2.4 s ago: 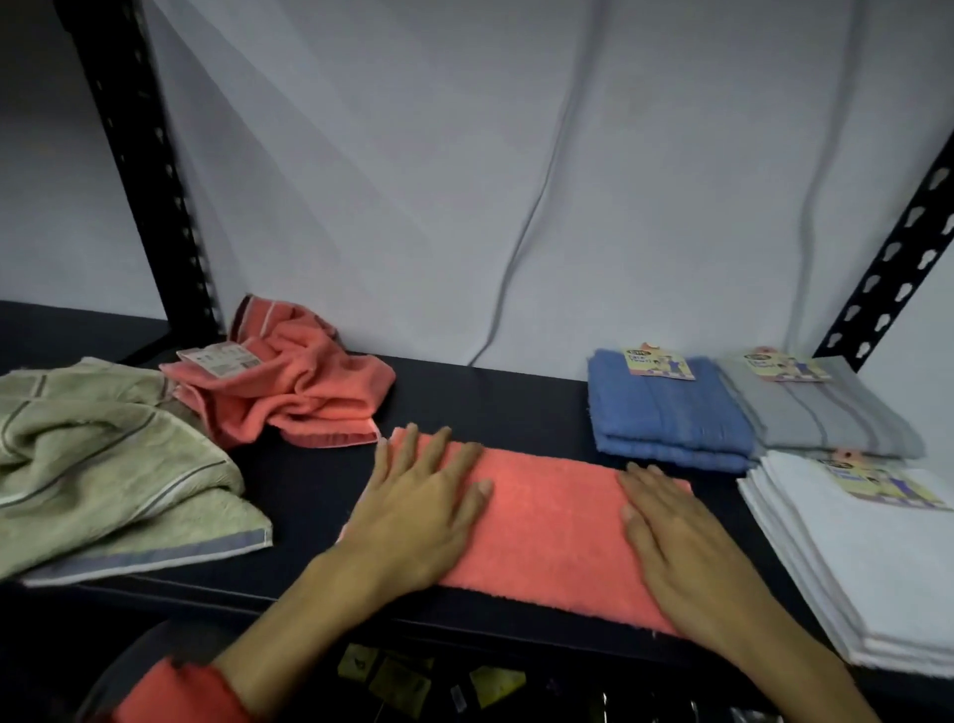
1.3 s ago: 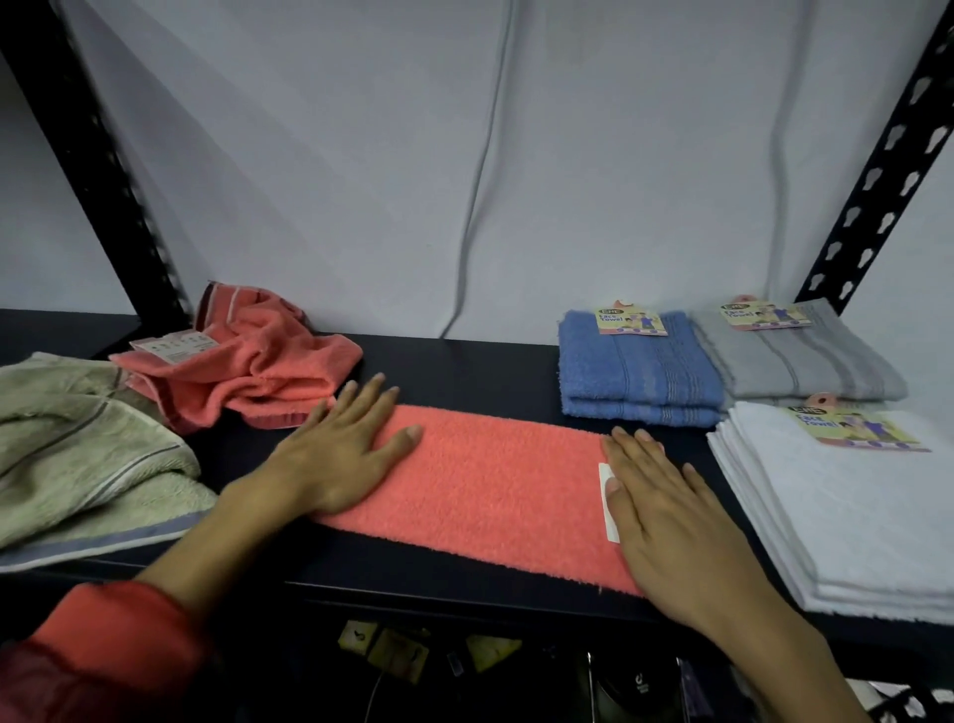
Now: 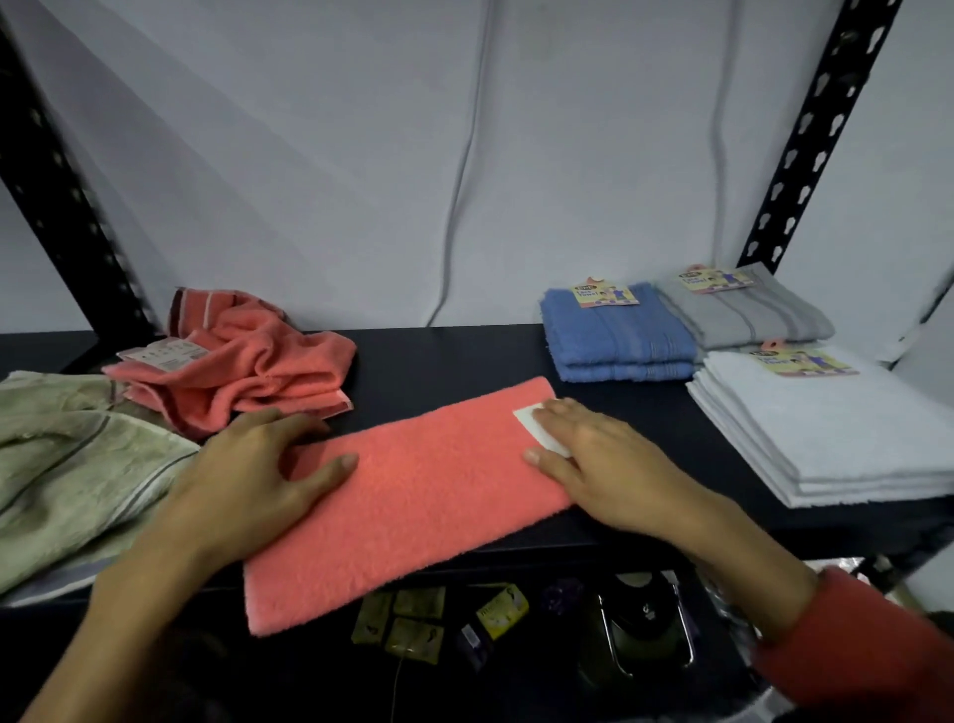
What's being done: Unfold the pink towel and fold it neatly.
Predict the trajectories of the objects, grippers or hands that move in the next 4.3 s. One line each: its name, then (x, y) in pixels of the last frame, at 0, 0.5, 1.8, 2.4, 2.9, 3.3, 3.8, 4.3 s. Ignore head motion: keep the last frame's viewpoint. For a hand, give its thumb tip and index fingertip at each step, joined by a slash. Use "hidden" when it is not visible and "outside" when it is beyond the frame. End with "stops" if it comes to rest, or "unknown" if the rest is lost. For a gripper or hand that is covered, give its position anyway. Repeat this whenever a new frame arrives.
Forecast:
pink striped towel: (417, 492) (476, 440) (487, 457) (465, 440) (467, 436) (457, 446) (455, 438) (468, 440)
left hand: (353, 459)/(337, 437) (415, 463)/(382, 481) (386, 419)/(403, 377) (388, 382)/(394, 395) (414, 419)/(386, 450) (390, 424)/(374, 456) (438, 412)/(429, 381) (424, 419)/(411, 379)
right hand: (526, 448)/(530, 401) (472, 352)/(487, 331) (569, 403)/(545, 400) (490, 375)/(490, 384) (498, 359)/(493, 359) (474, 403)/(466, 383) (461, 409)/(457, 372) (504, 422)/(502, 383)

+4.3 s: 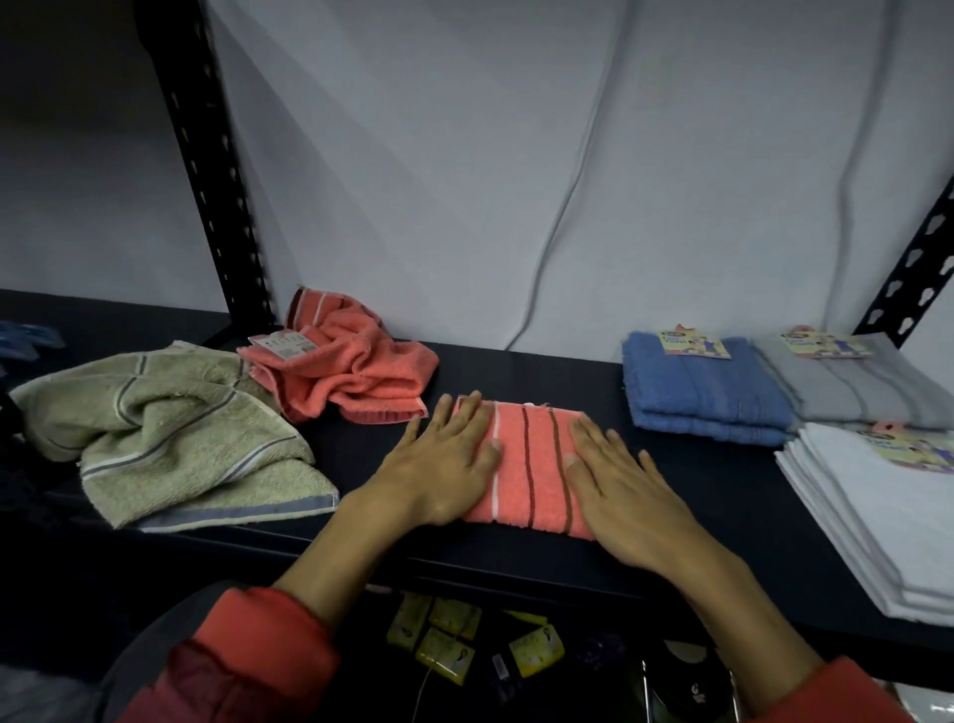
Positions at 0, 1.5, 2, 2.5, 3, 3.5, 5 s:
pink striped towel: (532, 467) (587, 470) (580, 489) (572, 495) (633, 509) (708, 496) (776, 506)
pink striped towel: (340, 362) (340, 362) (340, 362) (340, 362) (340, 362) (340, 362) (483, 457)
left hand: (493, 438)/(486, 398) (516, 343)/(546, 384) (517, 446)/(500, 407) (549, 440)/(506, 397) (589, 457)/(536, 417) (512, 416)/(487, 367) (511, 422)/(520, 383)
right hand: (571, 456)/(574, 417) (645, 466)/(616, 440) (568, 414)/(584, 410) (611, 471)/(628, 423) (699, 490)/(692, 444) (713, 475)/(702, 439) (606, 343)/(617, 368)

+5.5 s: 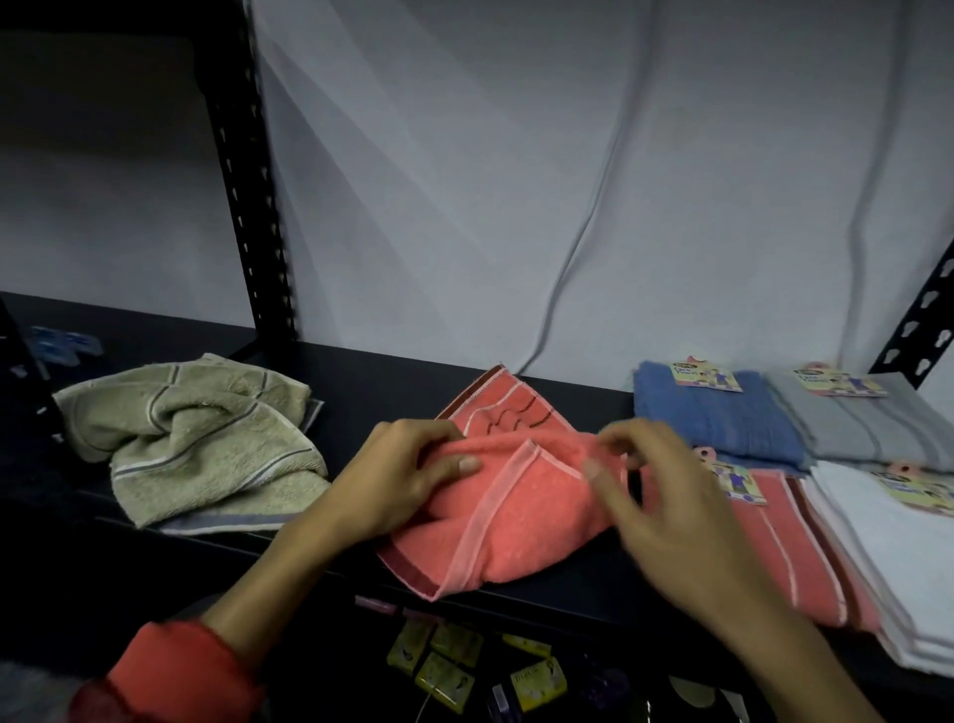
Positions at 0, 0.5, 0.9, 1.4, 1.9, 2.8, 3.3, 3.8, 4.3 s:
pink striped towel: (499, 492) (460, 431) (493, 441) (471, 431) (477, 461) (492, 466) (495, 461) (506, 468) (507, 392)
left hand: (481, 457)/(461, 461) (480, 323)/(461, 331) (406, 409)/(371, 424) (392, 312)/(371, 331) (404, 464)/(382, 480) (485, 472)/(482, 470) (476, 451)/(478, 461) (421, 432)/(406, 419) (369, 311)/(371, 299)
right hand: (583, 468)/(586, 448) (588, 431)/(569, 415) (631, 443)/(629, 426) (608, 423)/(610, 407) (568, 453)/(569, 438) (536, 551)/(521, 532) (542, 540)/(541, 523) (635, 470)/(631, 458) (685, 336)/(686, 325)

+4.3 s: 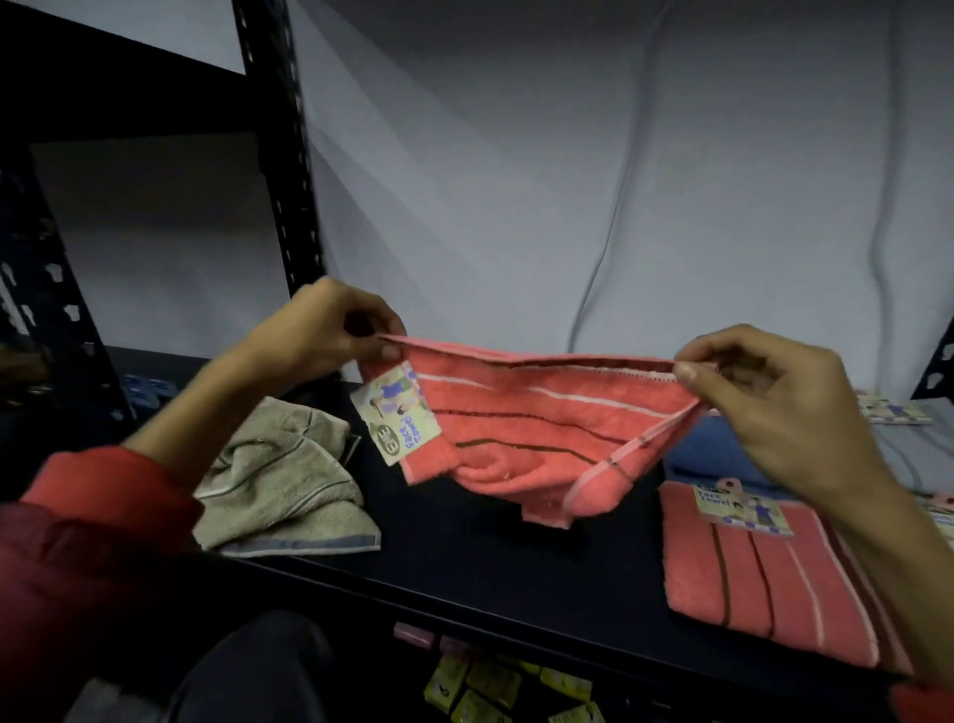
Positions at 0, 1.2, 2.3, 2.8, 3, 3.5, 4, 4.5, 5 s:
pink striped towel: (529, 425) (494, 466) (507, 484) (494, 496) (487, 499) (502, 506) (509, 491) (528, 488) (500, 483)
left hand: (397, 355)/(398, 345) (370, 451)/(384, 445) (411, 482)/(412, 431) (410, 508)/(421, 474) (425, 450)/(428, 447) (417, 433)/(407, 435) (458, 451)/(450, 426) (434, 452)/(437, 425) (426, 448)/(423, 420)
right hand: (681, 370)/(680, 360) (606, 513)/(603, 512) (568, 394)/(576, 382) (602, 562)/(616, 567) (575, 489)/(602, 513) (584, 496)/(597, 483) (612, 463)/(610, 442) (447, 460)/(460, 428) (537, 452)/(546, 410)

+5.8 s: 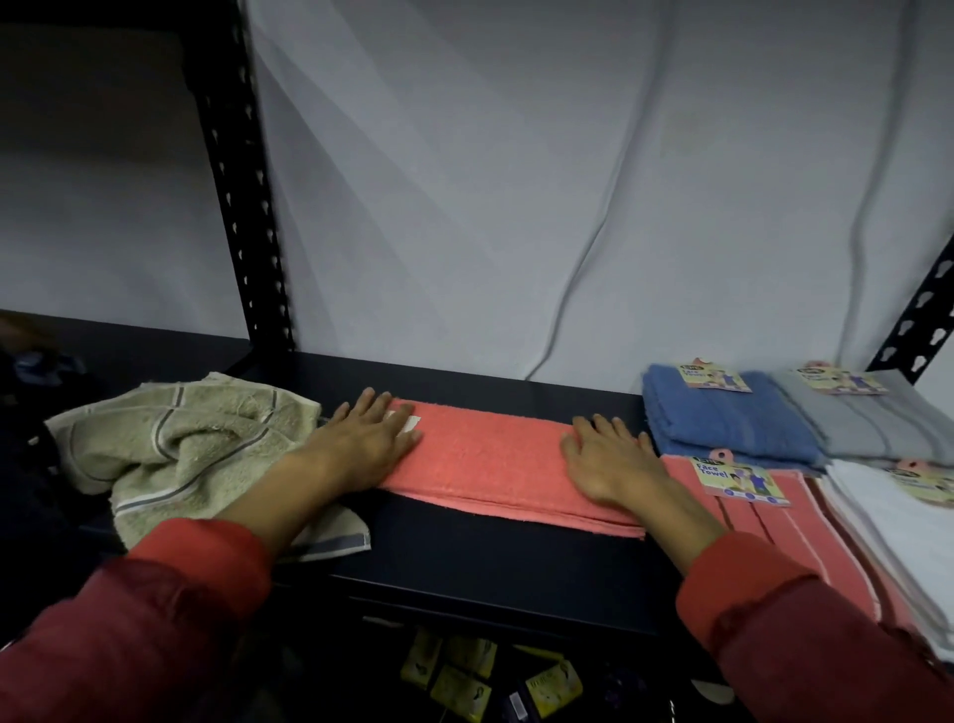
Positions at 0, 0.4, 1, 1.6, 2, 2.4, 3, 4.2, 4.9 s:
pink striped towel: (499, 465) (512, 490) (519, 490) (520, 506) (549, 519) (578, 550) (544, 482) (546, 483) (542, 494)
left hand: (414, 430)/(406, 394) (502, 453)/(471, 414) (534, 519)/(505, 457) (507, 633)/(502, 570) (492, 584)/(483, 558) (501, 556)/(514, 536) (501, 407)/(496, 427) (524, 406)/(526, 407) (530, 475)/(495, 424)
right hand: (567, 433)/(577, 418) (584, 498)/(587, 467) (585, 569)/(559, 506) (570, 639)/(555, 547) (611, 619)/(609, 560) (654, 575)/(624, 568) (583, 423)/(572, 423) (573, 419)/(564, 414) (582, 478)/(599, 440)

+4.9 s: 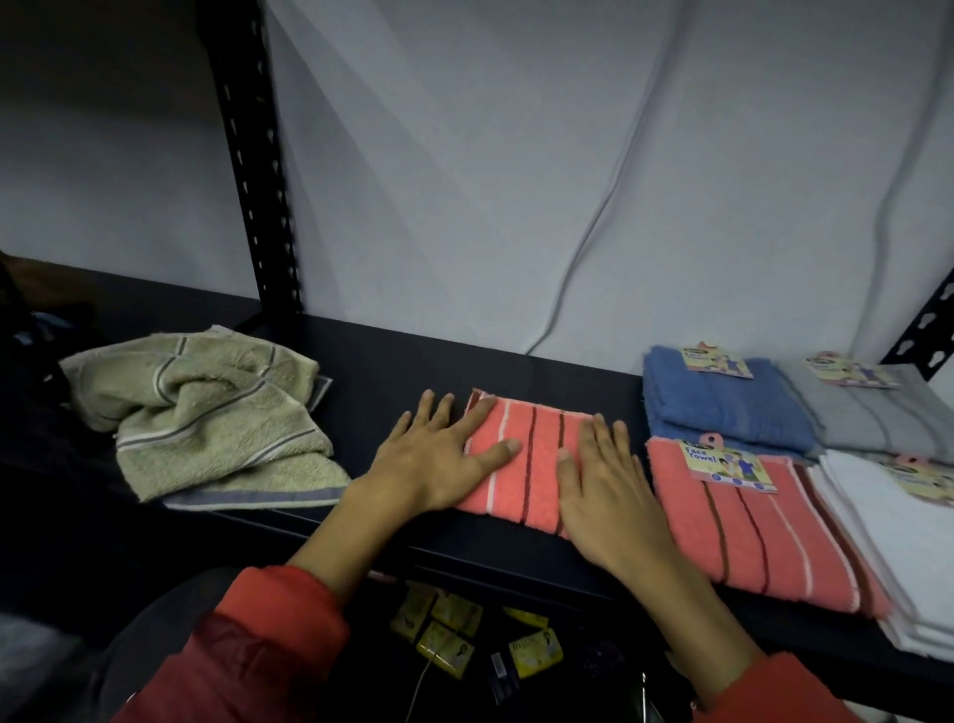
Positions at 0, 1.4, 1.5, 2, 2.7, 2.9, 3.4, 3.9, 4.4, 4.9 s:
pink striped towel: (526, 462) (540, 441) (554, 437) (577, 405) (517, 480) (515, 482) (519, 490) (497, 499) (513, 515) (515, 494)
left hand: (514, 443)/(487, 392) (602, 517)/(596, 473) (600, 477)/(593, 446) (517, 302)/(546, 323) (467, 490)/(447, 433) (489, 431)/(473, 404) (497, 454)/(472, 404) (488, 451)/(470, 413) (499, 467)/(441, 413) (516, 419)/(514, 431)
right hand: (565, 450)/(588, 414) (637, 459)/(624, 427) (641, 458)/(628, 426) (656, 444)/(634, 406) (516, 418)/(510, 402) (517, 405)/(530, 400) (549, 473)/(563, 420) (508, 465)/(515, 420) (539, 493)/(572, 435) (563, 475)/(587, 431)

